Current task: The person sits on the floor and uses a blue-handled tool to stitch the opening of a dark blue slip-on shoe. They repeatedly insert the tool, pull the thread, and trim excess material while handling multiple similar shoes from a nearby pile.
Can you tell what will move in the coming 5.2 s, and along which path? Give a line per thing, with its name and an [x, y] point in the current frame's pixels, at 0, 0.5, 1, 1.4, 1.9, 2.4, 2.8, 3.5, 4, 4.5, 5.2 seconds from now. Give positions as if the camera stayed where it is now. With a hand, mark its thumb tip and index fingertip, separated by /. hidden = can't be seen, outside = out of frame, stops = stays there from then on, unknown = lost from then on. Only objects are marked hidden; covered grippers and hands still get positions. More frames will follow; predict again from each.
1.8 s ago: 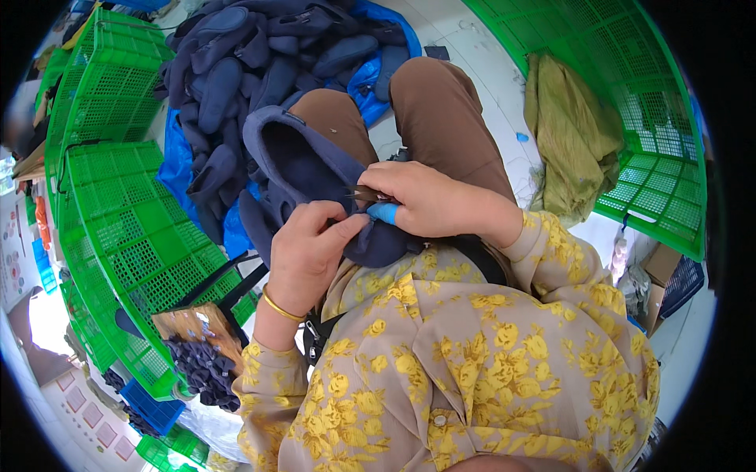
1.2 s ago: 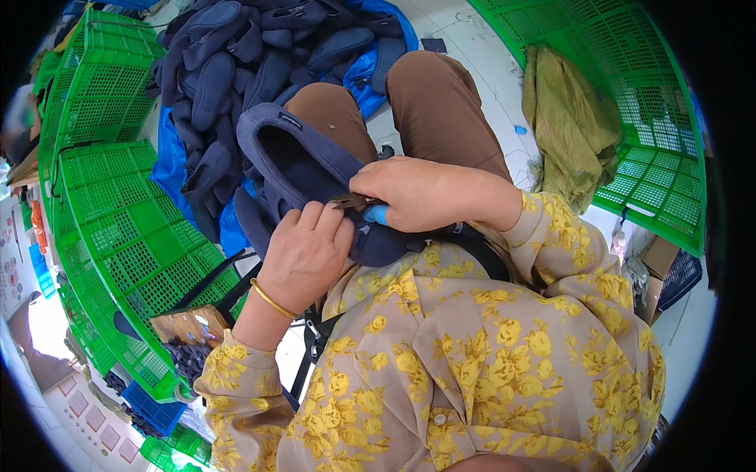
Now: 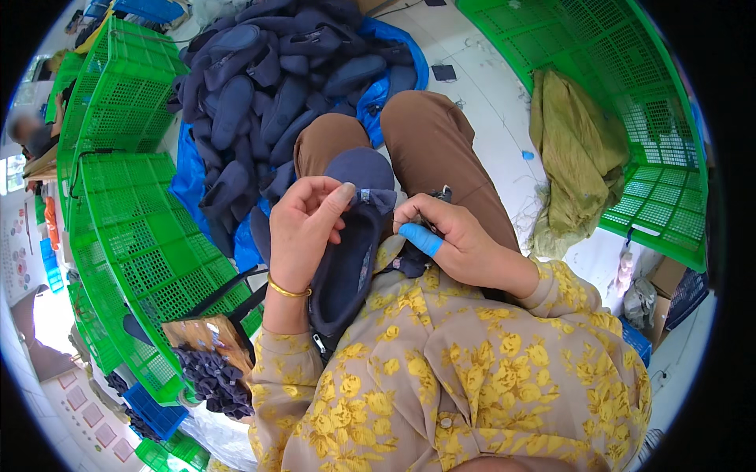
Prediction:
navy slip-on shoe with bow: [352, 242] [349, 232] [356, 244] [351, 243] [359, 234] [369, 234] [381, 223] [399, 221] [404, 208] [393, 219] [390, 221]
black thread snips: [432, 212] [460, 203] [418, 229] [423, 215] [432, 210] [450, 227] [446, 213] [471, 231] [486, 216] [489, 185] [433, 205]
sewing needle with dark thread: hidden hidden hidden hidden hidden hidden hidden hidden hidden [478, 163] [412, 201]
left hand: [343, 191]/[338, 185] [329, 193]/[318, 177] [360, 208]/[360, 184] [354, 209]/[352, 199] [362, 188]/[354, 188] [371, 182]/[362, 184] [389, 141]/[372, 164] [411, 152]/[383, 173] [412, 203]/[401, 184] [388, 186]/[388, 183] unknown
right hand: [408, 231]/[401, 226] [434, 225]/[422, 209] [415, 257]/[391, 239] [415, 240]/[407, 228] [417, 235]/[422, 228] [429, 249]/[438, 242] [420, 231]/[439, 233] [446, 252]/[452, 244] [456, 239]/[462, 234] [467, 191]/[466, 179] [424, 211]/[423, 211]

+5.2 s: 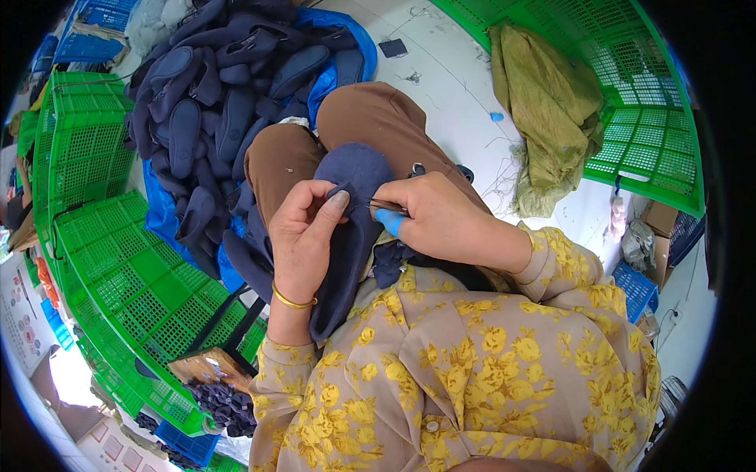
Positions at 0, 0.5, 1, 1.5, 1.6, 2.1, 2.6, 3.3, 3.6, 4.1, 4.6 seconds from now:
navy slip-on shoe with bow: [350, 233] [347, 236] [347, 235] [347, 237] [345, 237] [345, 239] [346, 242] [354, 251] [351, 244] [354, 240] [361, 229]
black thread snips: [393, 205] [397, 202] [394, 203] [386, 206] [385, 206] [392, 199] [381, 191] [362, 151] [364, 191] [406, 133] [408, 262]
sewing needle with dark thread: [370, 205] [361, 205] [361, 206] [350, 201] [350, 202] [351, 199] [350, 189] hidden hidden hidden hidden
right hand: [385, 214]/[384, 213] [387, 214]/[373, 209] [380, 215]/[373, 209] [383, 215]/[360, 205] [386, 216]/[360, 204] [384, 214]/[365, 202] [369, 208]/[365, 185] [332, 181]/[321, 165] [359, 203]/[353, 186] [370, 137]/[364, 133] [401, 299]/[369, 290]

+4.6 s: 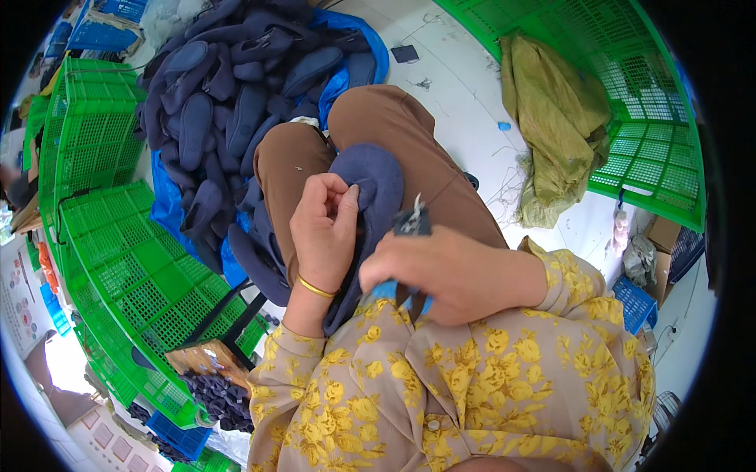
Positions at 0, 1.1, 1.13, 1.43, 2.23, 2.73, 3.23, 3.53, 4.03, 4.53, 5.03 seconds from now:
navy slip-on shoe with bow: [366, 228] [354, 243] [354, 241] [356, 238] [365, 232] [359, 241] [361, 241] [354, 237] [336, 226] [82, 359] hidden
black thread snips: [411, 260] [391, 195] [389, 198] [407, 185] [453, 190] [408, 210] [397, 191] [423, 176] [431, 169] [463, 150] [536, 164]
left hand: [352, 191]/[342, 194] [357, 207]/[358, 205] [356, 207]/[357, 205] [346, 206]/[349, 202] [364, 196]/[349, 202] [363, 213]/[359, 211] [363, 213]/[360, 211] [346, 212]/[342, 200] [293, 248]/[291, 238] [105, 368]/[105, 357] [297, 232]/[297, 224]
right hand: [402, 296]/[371, 285] [380, 209]/[365, 202] [381, 206]/[366, 198] [399, 192]/[382, 181] [414, 209]/[406, 194] [410, 243]/[391, 214] [409, 213]/[405, 204] [399, 197]/[394, 171] [409, 183]/[400, 176] [437, 160]/[434, 154] [511, 159]/[507, 155]

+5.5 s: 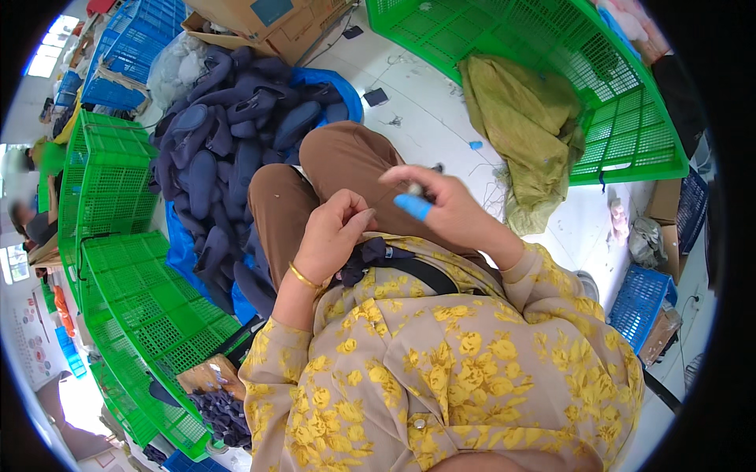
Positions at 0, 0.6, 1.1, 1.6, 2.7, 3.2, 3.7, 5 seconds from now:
black thread snips: [424, 186] [411, 164] [415, 147] [331, 220] hidden hidden hidden hidden
sewing needle with dark thread: hidden [316, 224] [263, 236] [291, 227] [307, 258] [302, 255] [283, 251] [312, 256]
left hand: [371, 214]/[365, 217] [282, 212]/[295, 212] [227, 240]/[242, 234] [265, 226]/[277, 227] [282, 252]/[289, 253] [282, 260]/[289, 257] [266, 262]/[269, 256] [294, 264]/[301, 258]
right hand: [401, 200]/[394, 186] [383, 175]/[387, 179] [388, 163]/[390, 168] [311, 237]/[300, 233] unknown

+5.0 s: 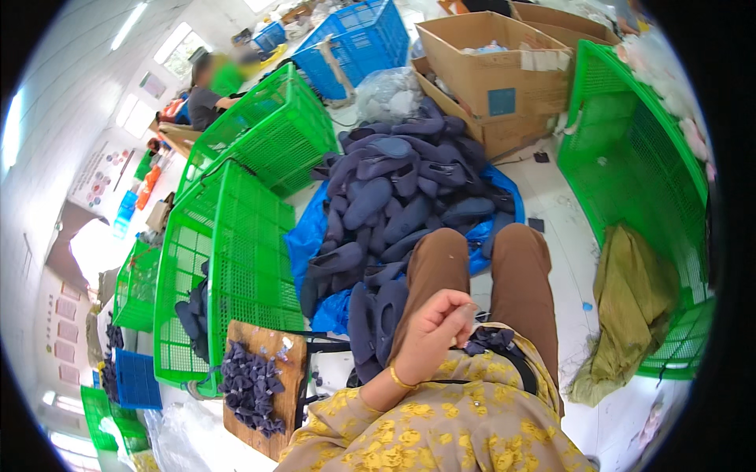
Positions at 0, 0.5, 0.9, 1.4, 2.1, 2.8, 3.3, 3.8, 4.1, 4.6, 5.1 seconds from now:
black thread snips: hidden hidden [571, 318] [525, 319] [519, 328] [530, 322] [516, 330] [523, 331] [528, 328] stops
sewing needle with dark thread: [482, 312] [475, 310] [480, 292] [494, 303] [493, 320] [497, 316] [491, 322] [488, 324] [492, 325] [486, 324] [479, 321]
left hand: [467, 309]/[473, 308] [467, 305]/[474, 305] [466, 289]/[470, 288] [487, 300]/[492, 298] [485, 325]/[490, 321] [467, 343]/[475, 342] [478, 330]/[487, 316] [470, 334]/[477, 329] [472, 333]/[484, 321] [468, 334]/[478, 327] [457, 315]/[458, 313]

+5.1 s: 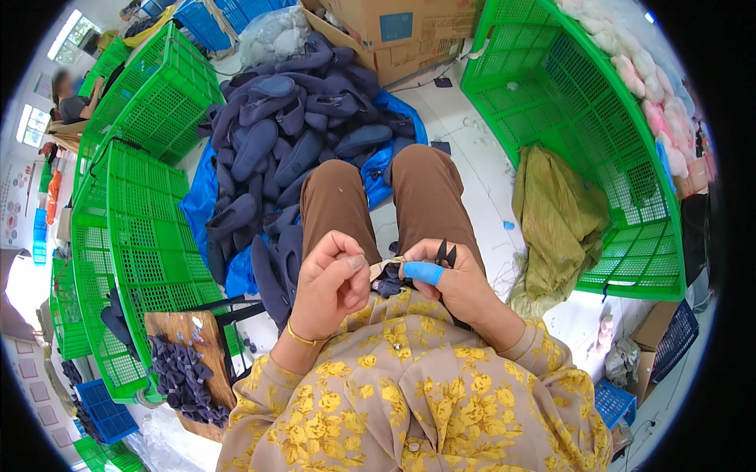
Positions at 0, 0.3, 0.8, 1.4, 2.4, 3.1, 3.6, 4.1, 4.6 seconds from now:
sewing needle with dark thread: [385, 261] [382, 259] [378, 254] [354, 248] [408, 250] [408, 240] [398, 245] [403, 244] [396, 247]
left hand: [356, 258]/[356, 256] [348, 252]/[347, 251] [341, 251]/[343, 248] [322, 247]/[329, 245] [401, 257]/[405, 252] [396, 258]/[398, 246] [373, 229]/[403, 237] [393, 245]/[397, 239] [382, 240]/[384, 240]
right hand: [407, 269]/[402, 270] [408, 263]/[403, 264] [412, 258]/[404, 257] [415, 255]/[407, 254] [406, 264]/[398, 252] [410, 247]/[399, 244] [407, 254]/[394, 249] [408, 257]/[398, 252] [405, 262]/[399, 262]

